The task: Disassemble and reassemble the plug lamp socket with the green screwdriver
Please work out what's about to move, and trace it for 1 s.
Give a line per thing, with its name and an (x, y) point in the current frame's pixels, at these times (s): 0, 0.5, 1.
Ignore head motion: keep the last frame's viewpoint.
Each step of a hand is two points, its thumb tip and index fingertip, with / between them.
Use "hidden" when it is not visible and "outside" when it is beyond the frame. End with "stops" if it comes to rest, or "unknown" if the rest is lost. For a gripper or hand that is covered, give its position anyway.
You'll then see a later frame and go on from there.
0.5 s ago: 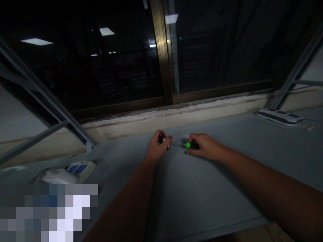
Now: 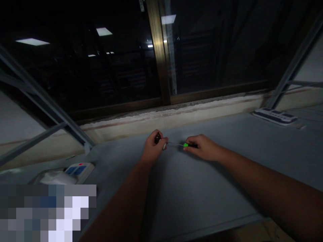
left hand: (168, 138)/(163, 140) (161, 134)/(158, 135) (163, 134)/(161, 137)

